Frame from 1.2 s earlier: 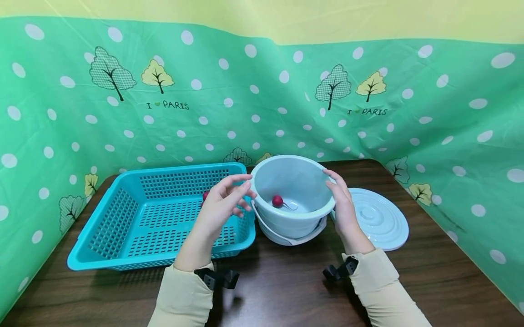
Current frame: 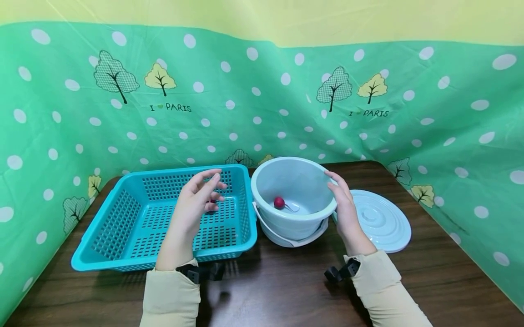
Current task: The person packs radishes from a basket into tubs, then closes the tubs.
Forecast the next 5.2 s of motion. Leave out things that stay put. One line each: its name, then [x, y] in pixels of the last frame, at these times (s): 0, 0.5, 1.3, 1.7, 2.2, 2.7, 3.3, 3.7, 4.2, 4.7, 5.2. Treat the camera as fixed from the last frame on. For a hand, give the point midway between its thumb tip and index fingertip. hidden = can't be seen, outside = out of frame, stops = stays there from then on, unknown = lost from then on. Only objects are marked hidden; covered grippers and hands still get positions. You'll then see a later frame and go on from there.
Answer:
left hand: [228, 173] [218, 169] [225, 154] [229, 158] [234, 172] [227, 182] [222, 188] [220, 192] [222, 195] [220, 195] [215, 197]

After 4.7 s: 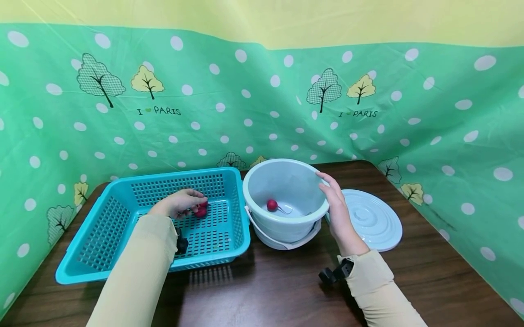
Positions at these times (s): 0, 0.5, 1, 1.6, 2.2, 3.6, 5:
red radish with thin root: [202, 204] [201, 202] [198, 204] [201, 208] [200, 210] [214, 197] [244, 181]
left hand: [212, 199] [206, 200] [203, 202] [206, 205] [208, 207] [224, 195] [252, 177]

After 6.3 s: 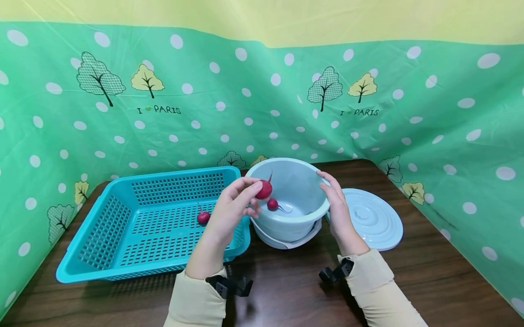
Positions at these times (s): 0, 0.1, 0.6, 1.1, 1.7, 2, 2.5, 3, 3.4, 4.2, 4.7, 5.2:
red radish with thin root: [264, 189] [265, 190] [268, 189] [269, 187] [277, 189] [285, 187] [296, 177] [298, 181] [299, 184] [295, 181] [295, 184] [284, 198]
left hand: [269, 185] [270, 186] [275, 186] [275, 184] [286, 187] [294, 185] [306, 175] [309, 180] [311, 184] [306, 181] stops

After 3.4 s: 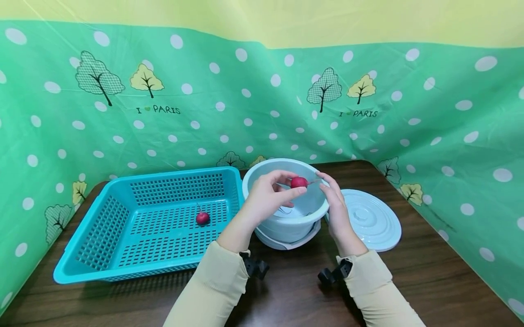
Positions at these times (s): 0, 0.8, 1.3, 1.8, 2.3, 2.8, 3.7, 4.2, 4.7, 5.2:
red radish with thin root: [299, 184] [294, 182] [294, 184] [283, 198] [272, 212] stops
left hand: [311, 184] [306, 182] [306, 183] [306, 183] [293, 174] [258, 165] [225, 174] [215, 183] [211, 202] [213, 216]

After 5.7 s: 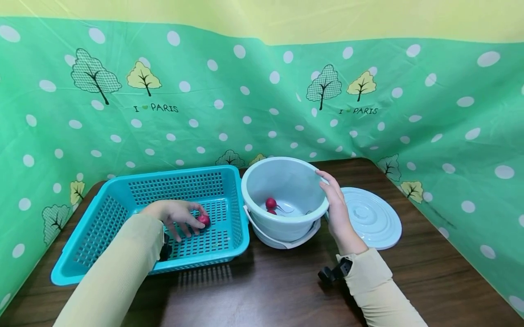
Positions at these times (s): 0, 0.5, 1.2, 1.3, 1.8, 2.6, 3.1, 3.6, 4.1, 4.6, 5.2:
red radish with thin root: [204, 221] [212, 226] [218, 192] [218, 188] [221, 180] [241, 177] [249, 189] [245, 191] [249, 191] [257, 189] [271, 180]
left hand: [213, 224] [220, 226] [226, 193] [225, 189] [228, 179] [249, 179] [258, 190] [254, 192] [258, 191] [266, 189] [282, 179]

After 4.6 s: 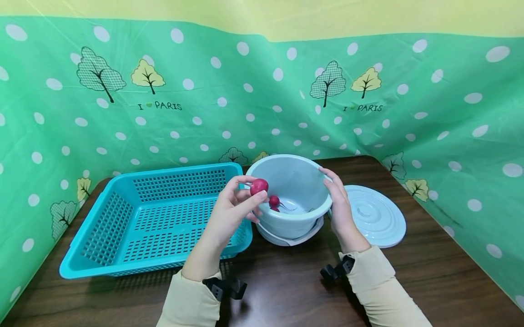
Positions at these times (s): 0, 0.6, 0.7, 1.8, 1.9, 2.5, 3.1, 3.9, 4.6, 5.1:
red radish with thin root: [260, 187] [273, 178] [279, 176] [296, 174] [295, 174] [294, 174] [300, 187] [297, 207] stops
left hand: [269, 187] [284, 177] [289, 176] [307, 174] [307, 174] [306, 175] [306, 176] [302, 167] [289, 169] [281, 177]

